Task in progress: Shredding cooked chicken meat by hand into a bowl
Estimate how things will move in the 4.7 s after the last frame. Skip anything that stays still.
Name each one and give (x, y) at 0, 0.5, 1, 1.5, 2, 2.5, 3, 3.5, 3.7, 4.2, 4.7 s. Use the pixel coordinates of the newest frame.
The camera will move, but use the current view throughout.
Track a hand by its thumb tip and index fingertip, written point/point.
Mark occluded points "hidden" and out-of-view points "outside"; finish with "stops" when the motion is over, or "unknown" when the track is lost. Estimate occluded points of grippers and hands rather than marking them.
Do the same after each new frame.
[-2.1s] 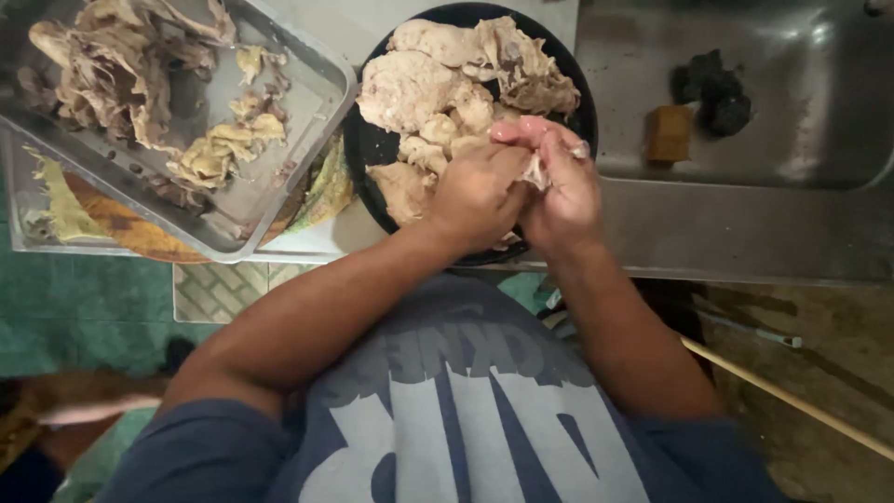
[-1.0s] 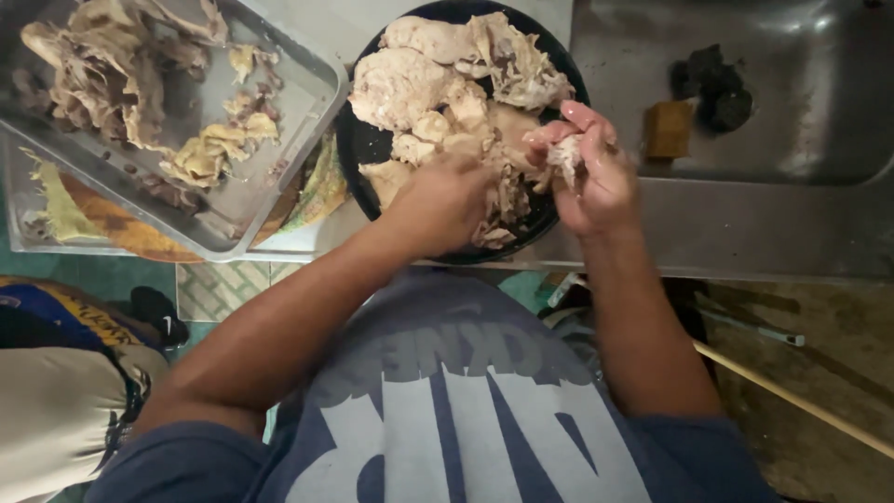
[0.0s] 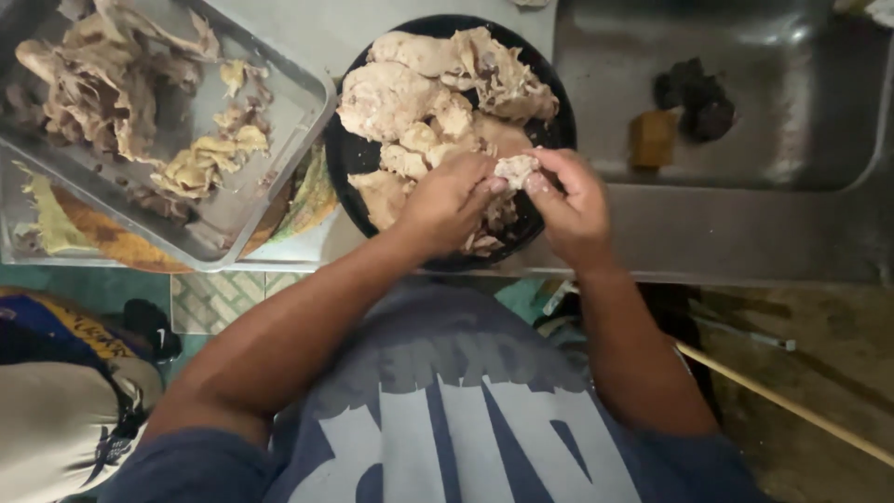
small bony chicken piece: (515, 170) (525, 172) (523, 165) (515, 176) (516, 161) (534, 147) (514, 156) (530, 147) (536, 150) (536, 155) (524, 163)
left hand: (504, 183)/(502, 174) (504, 184)/(515, 170) (521, 188)/(513, 165) (522, 192)/(520, 166) (513, 180)/(505, 186) (475, 193)/(472, 182) (524, 170)/(502, 161) (513, 209)/(505, 206) (481, 222)/(475, 203) (502, 189)/(497, 160) (501, 188)/(497, 180)
right hand: (527, 178)/(528, 151) (533, 163)/(525, 153) (538, 168)/(532, 151) (535, 178)/(511, 143) (520, 152)/(508, 126) (557, 146)/(549, 124) (522, 170)/(520, 140) (528, 159)/(528, 129) (541, 161)/(539, 130) (550, 167)/(545, 129) (525, 169)/(517, 146)

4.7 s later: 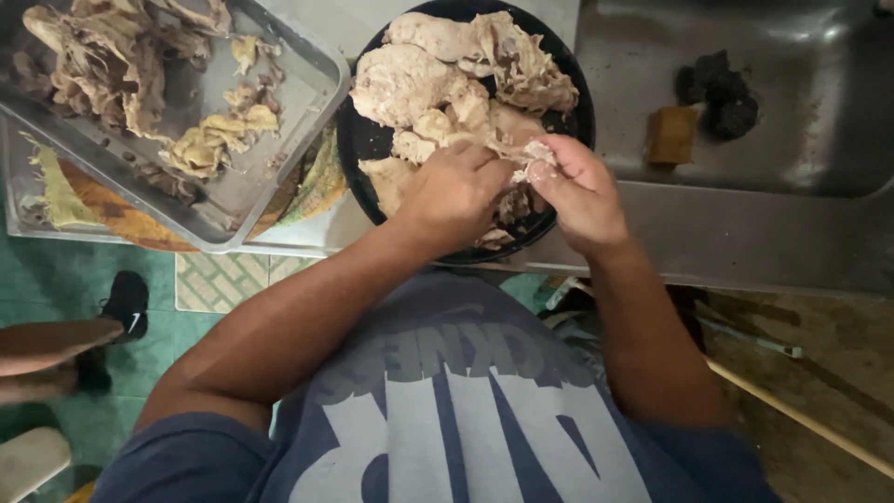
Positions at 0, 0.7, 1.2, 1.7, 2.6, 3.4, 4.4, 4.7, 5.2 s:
small bony chicken piece: (536, 158) (518, 158) (540, 157) (527, 172) (503, 172) (506, 162) (492, 172) (288, 81) (223, 78)
large chicken carcass piece: (525, 64) (525, 64) (525, 64) (525, 64) (525, 64) (525, 64) (525, 64) (525, 64) (531, 35)
left hand: (512, 183)/(508, 175) (512, 175)/(512, 169) (477, 195)/(474, 185) (506, 176)/(507, 159) (456, 166)/(451, 173) (519, 182)/(514, 132) (499, 197)/(501, 168) (295, 89)/(292, 84) (249, 98)/(226, 81)
right hand: (537, 164)/(529, 140) (523, 173)/(521, 133) (547, 164)/(547, 135) (513, 188)/(521, 151) (503, 185)/(505, 157) (539, 142)/(529, 136) (496, 159)/(494, 150) (519, 101)/(562, 45) (542, 89)/(548, 63)

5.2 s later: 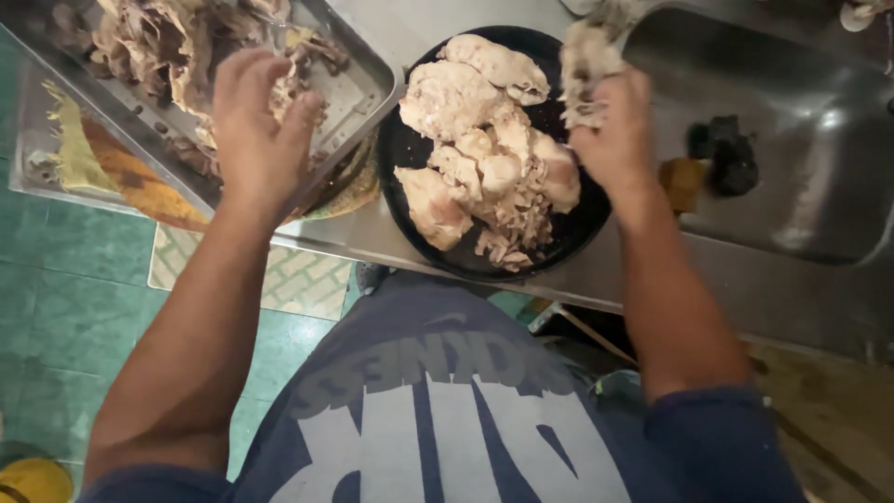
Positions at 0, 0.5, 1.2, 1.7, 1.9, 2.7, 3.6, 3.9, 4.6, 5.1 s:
large chicken carcass piece: (590, 73) (637, 116) (620, 132) (664, 133) (695, 127) (570, 118) (590, 124) (590, 124) (590, 124) (598, 118)
thin chicken scrap: hidden hidden hidden hidden (525, 182) (516, 169) (494, 172) (510, 170) hidden hidden
left hand: (309, 89)/(289, 70) (533, 180)/(545, 140) (554, 178)/(558, 158) (556, 197)/(561, 180) (516, 184)/(532, 186) (518, 171)/(523, 175) (494, 174)/(494, 165) (498, 173)/(499, 162) (246, 58)/(228, 32) (354, 142)/(354, 138)
right hand: (582, 123)/(592, 100) (646, 155)/(651, 104) (631, 154)/(636, 118) (695, 133)/(670, 115) (703, 147)/(699, 100) (561, 153)/(593, 98) (543, 194)/(547, 183) (516, 204)/(519, 171) (522, 195)/(516, 198) (600, 129)/(607, 115)

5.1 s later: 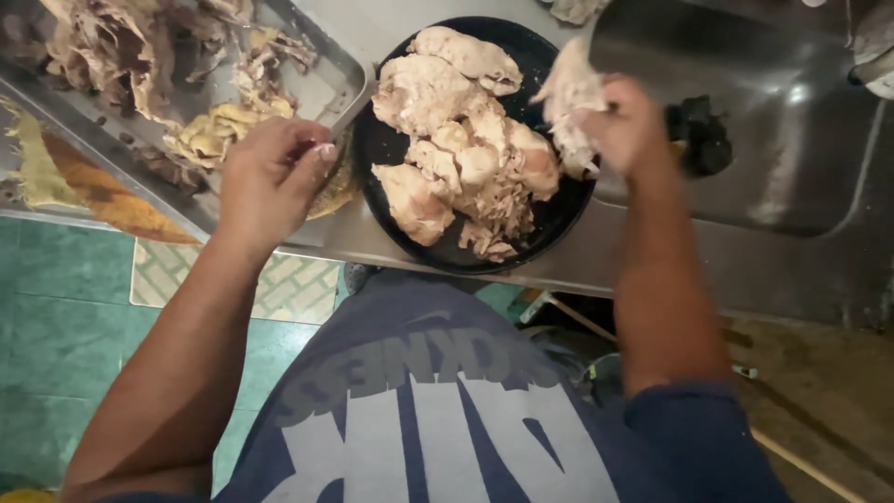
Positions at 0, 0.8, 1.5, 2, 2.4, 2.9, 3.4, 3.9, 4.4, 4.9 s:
large chicken carcass piece: (574, 105) (605, 90) (611, 107) (563, 139) (560, 139) (563, 150) (570, 140) (552, 135) (586, 108) (569, 96)
left hand: (328, 146)/(328, 142) (566, 133)/(556, 122) (495, 167)/(499, 134) (538, 129)/(527, 131) (532, 131)/(539, 113) (518, 122)/(538, 111) (517, 154)/(516, 132) (525, 161)/(528, 146) (519, 161)/(538, 159) (541, 154)/(544, 151)
right hand: (577, 115)/(583, 101) (588, 133)/(617, 80) (609, 134)/(622, 98) (557, 175)/(591, 115) (549, 177)/(573, 119) (574, 177)/(594, 126) (568, 166)/(591, 113) (570, 143)/(587, 111) (620, 127)/(610, 81) (574, 141)/(594, 110)

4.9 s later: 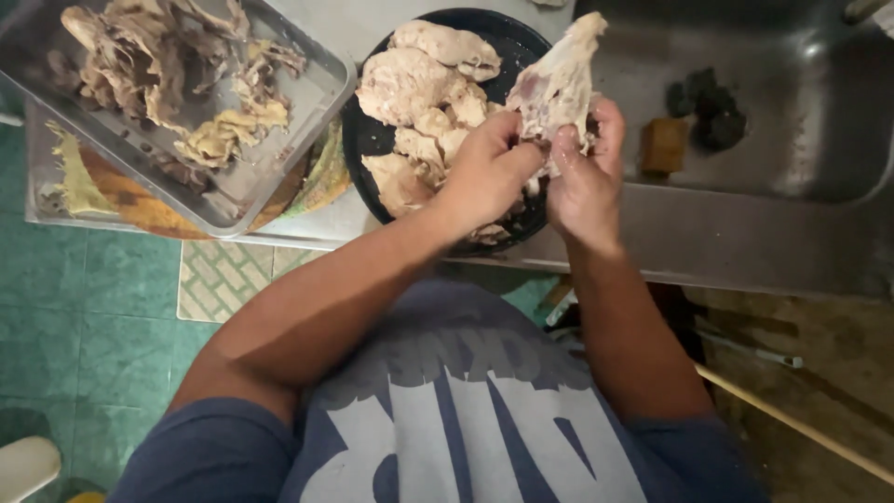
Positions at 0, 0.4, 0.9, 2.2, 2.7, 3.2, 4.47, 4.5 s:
large chicken carcass piece: (559, 92) (566, 107) (611, 93) (638, 110) (620, 125) (610, 128) (562, 164) (563, 168)
left hand: (534, 151)/(537, 149) (538, 152)/(539, 161) (527, 172)/(533, 162) (513, 171)/(520, 144) (516, 143)/(531, 100) (485, 103)/(490, 87) (528, 132)/(534, 107) (524, 126)/(531, 100)
right hand: (567, 137)/(586, 105) (583, 135)/(592, 106) (638, 111)/(636, 94) (648, 146)/(622, 86) (646, 148)/(563, 84) (644, 149)/(585, 94) (590, 143)/(538, 152) (593, 140)/(541, 151)

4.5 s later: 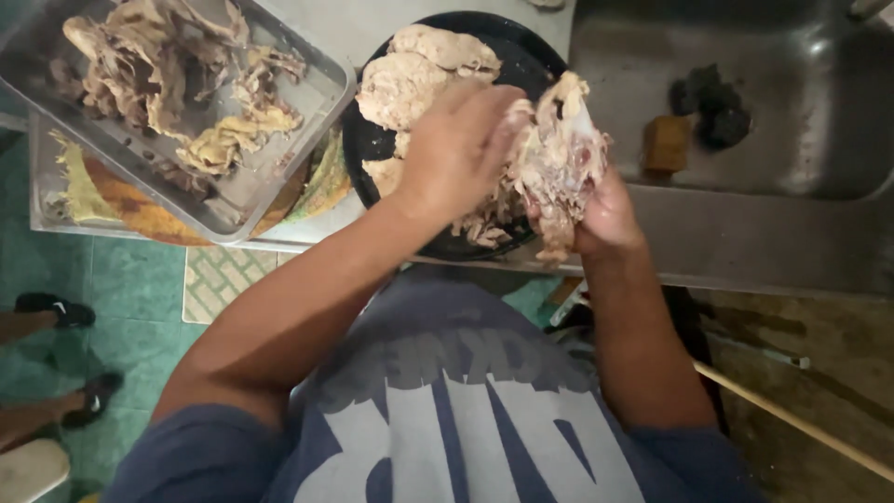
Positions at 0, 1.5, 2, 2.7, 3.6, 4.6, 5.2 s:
large chicken carcass piece: (562, 163) (596, 88) (641, 79) (612, 102) (628, 94) (645, 97) (622, 106)
left hand: (519, 122)/(525, 96) (537, 181)/(526, 149) (483, 160)/(499, 164) (467, 156)/(470, 146) (573, 162)/(577, 126) (582, 176)/(573, 129) (548, 154)/(551, 128)
right hand: (591, 134)/(539, 147) (562, 117)/(589, 104) (614, 100)/(630, 72) (605, 135)/(569, 76) (594, 127)/(570, 83) (611, 175)/(584, 86) (582, 197)/(569, 133)

